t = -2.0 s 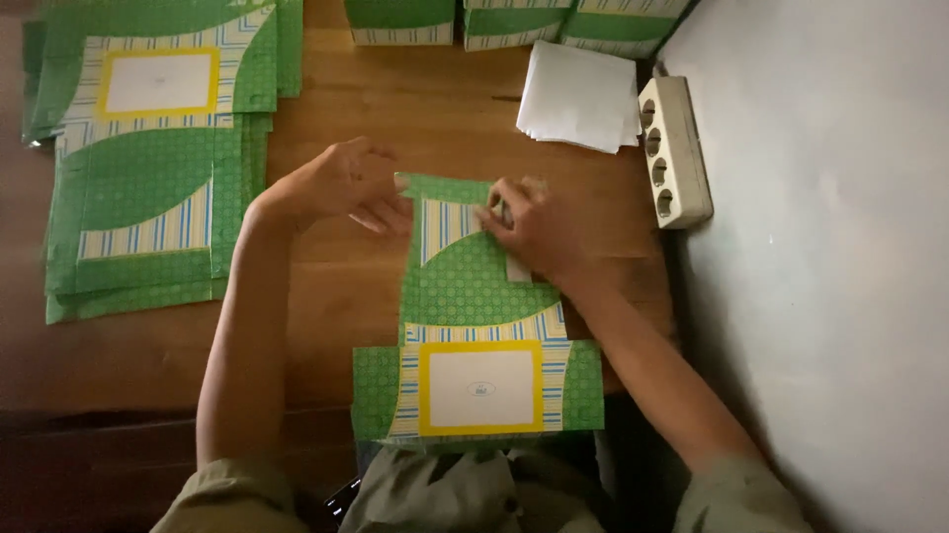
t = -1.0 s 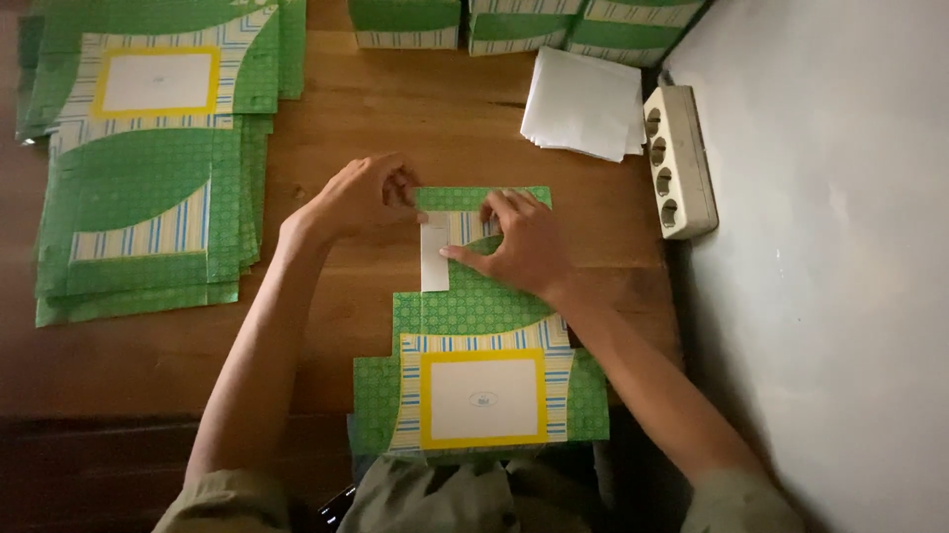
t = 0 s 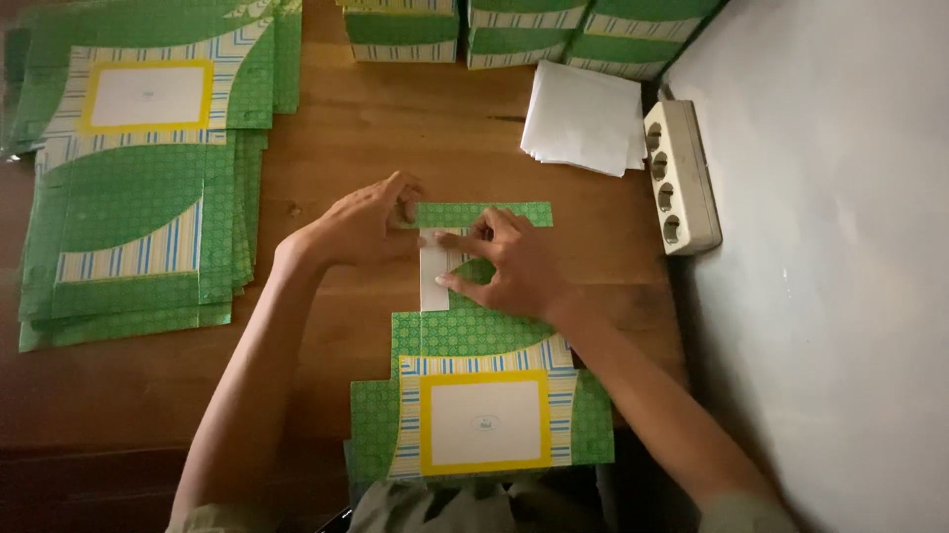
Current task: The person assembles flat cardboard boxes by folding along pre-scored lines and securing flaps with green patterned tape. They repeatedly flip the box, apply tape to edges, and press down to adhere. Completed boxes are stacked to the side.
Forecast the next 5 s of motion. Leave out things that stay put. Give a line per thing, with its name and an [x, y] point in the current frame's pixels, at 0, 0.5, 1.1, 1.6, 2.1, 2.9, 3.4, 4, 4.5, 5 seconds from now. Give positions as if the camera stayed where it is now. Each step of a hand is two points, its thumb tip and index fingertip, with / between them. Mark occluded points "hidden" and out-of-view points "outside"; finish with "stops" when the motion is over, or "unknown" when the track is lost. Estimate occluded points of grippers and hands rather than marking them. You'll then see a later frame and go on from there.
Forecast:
green patterned flat cardboard box: [482, 338] [480, 339] [483, 340] [481, 337] [482, 337] [480, 339] [482, 339] [481, 340] [482, 324] [557, 222]
left hand: [420, 253]/[416, 199] [415, 247]/[421, 192] [430, 302]/[411, 220] [422, 272]/[414, 214] [419, 249]/[425, 194] [433, 304]/[424, 211] [424, 248]/[421, 186] [479, 283]/[414, 193] [415, 275]/[398, 205] [318, 251]/[318, 197]
right hand: [446, 280]/[440, 245] [446, 279]/[440, 243] [442, 283]/[443, 243] [444, 281]/[446, 245] [442, 280]/[442, 247] [445, 279]/[444, 242] [445, 276]/[441, 240] [519, 243]/[536, 225] [559, 249]/[556, 237] [751, 155]/[814, 145]

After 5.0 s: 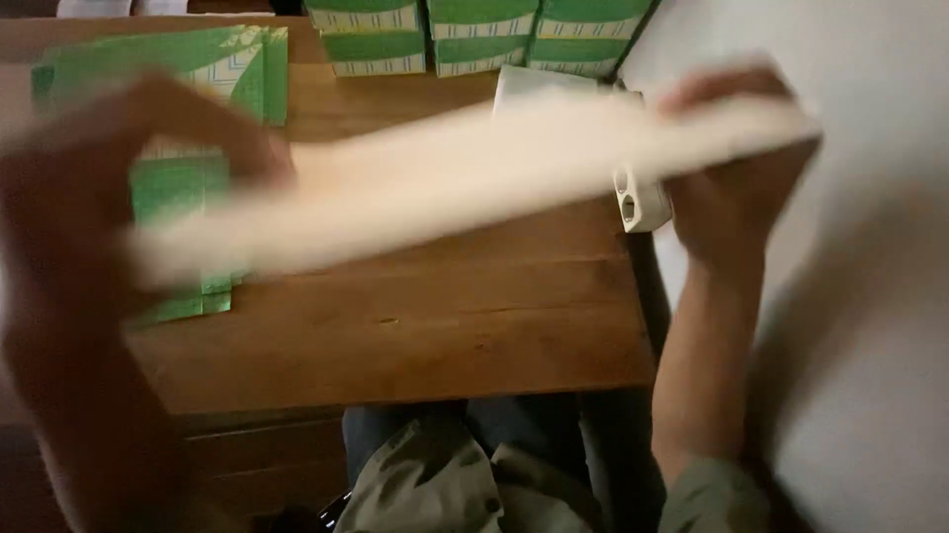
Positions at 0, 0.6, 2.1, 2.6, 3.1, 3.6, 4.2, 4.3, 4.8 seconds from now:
green patterned flat cardboard box: [467, 175] [437, 298] [413, 299] stops
left hand: [274, 201]/[272, 160] [412, 389]/[405, 394] [465, 304]/[467, 191] [460, 297]/[463, 189] [461, 300]/[463, 186] [460, 300]/[464, 191] [464, 302]/[468, 204] stops
right hand: [631, 116]/[677, 103] [503, 369]/[499, 379] [480, 272]/[478, 249] [465, 271]/[454, 219] [473, 311]/[451, 208] [467, 300]/[451, 215] [461, 287]/[457, 219] [464, 295]/[457, 218] [456, 321]/[454, 205]

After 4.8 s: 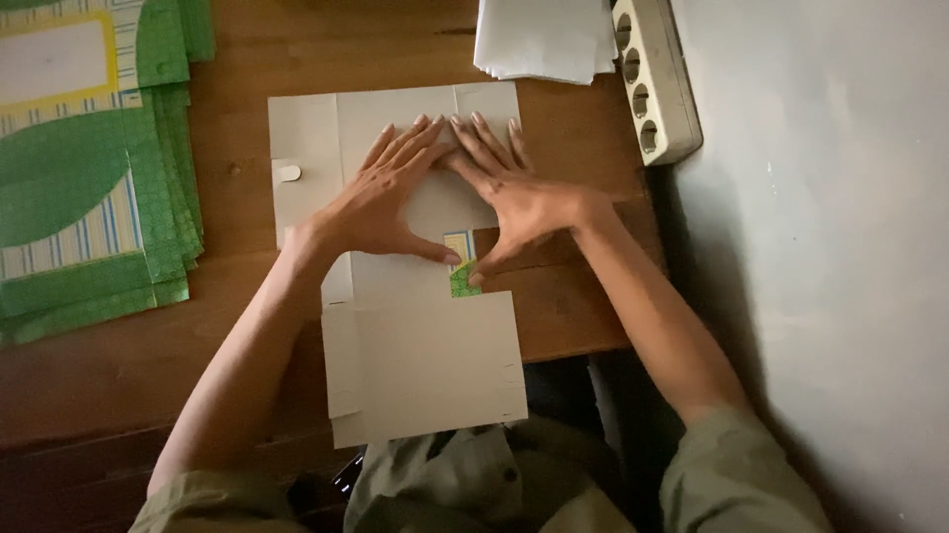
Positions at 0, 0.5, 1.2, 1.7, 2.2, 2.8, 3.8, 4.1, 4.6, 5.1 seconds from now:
left hand: [459, 271]/[454, 147] [461, 268]/[457, 148] [461, 268]/[455, 143] [463, 271]/[456, 145] [461, 270]/[458, 148] [459, 270]/[453, 148] [456, 265]/[455, 142] [457, 267]/[450, 133] [393, 312]/[315, 242] [411, 341]/[352, 271]
right hand: [456, 292]/[440, 149] [455, 243]/[443, 170] [449, 298]/[439, 147] [453, 275]/[442, 156] [464, 220]/[451, 165] [457, 282]/[443, 153] [465, 256]/[449, 156] [471, 286]/[443, 143] [461, 249]/[429, 158] [457, 224]/[388, 190]

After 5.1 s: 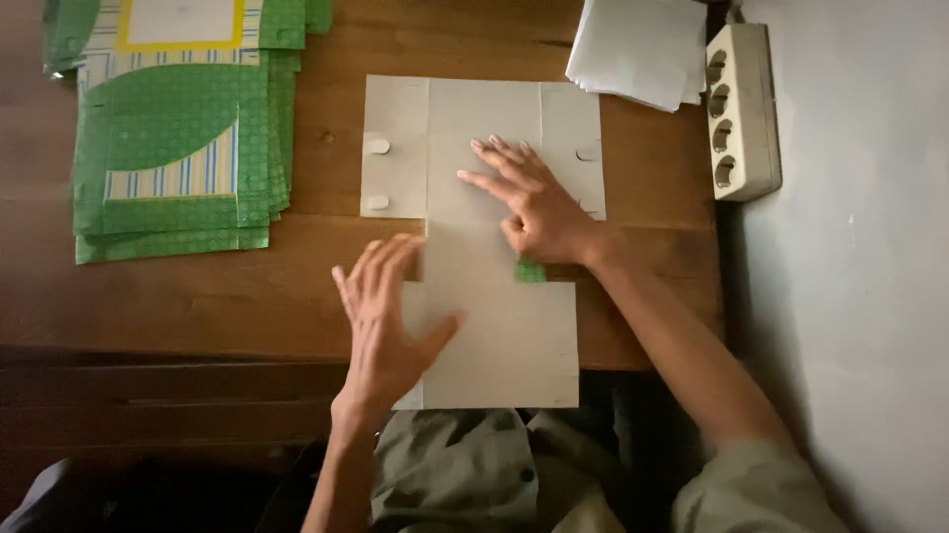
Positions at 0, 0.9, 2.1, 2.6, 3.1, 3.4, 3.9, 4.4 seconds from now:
green patterned flat cardboard box: [474, 246] [502, 244] [506, 244] [502, 243] [497, 240] [487, 248] stops
stack of white paper sheets: [638, 49] [638, 49] [638, 49] [638, 49] [643, 36] [654, 37] [646, 44] [646, 44]
left hand: [460, 322]/[419, 245] [451, 223]/[467, 117] [459, 275]/[479, 126] [460, 264]/[481, 123] [451, 266]/[475, 129] [437, 274]/[466, 136] [425, 270]/[452, 140] [430, 253]/[453, 128]
right hand: [519, 220]/[462, 177] [464, 236]/[458, 152] [472, 238]/[462, 156] [480, 190]/[477, 150] [551, 72]/[552, 60] [588, 83]/[578, 73] [530, 97]/[532, 56] [438, 248]/[427, 189]

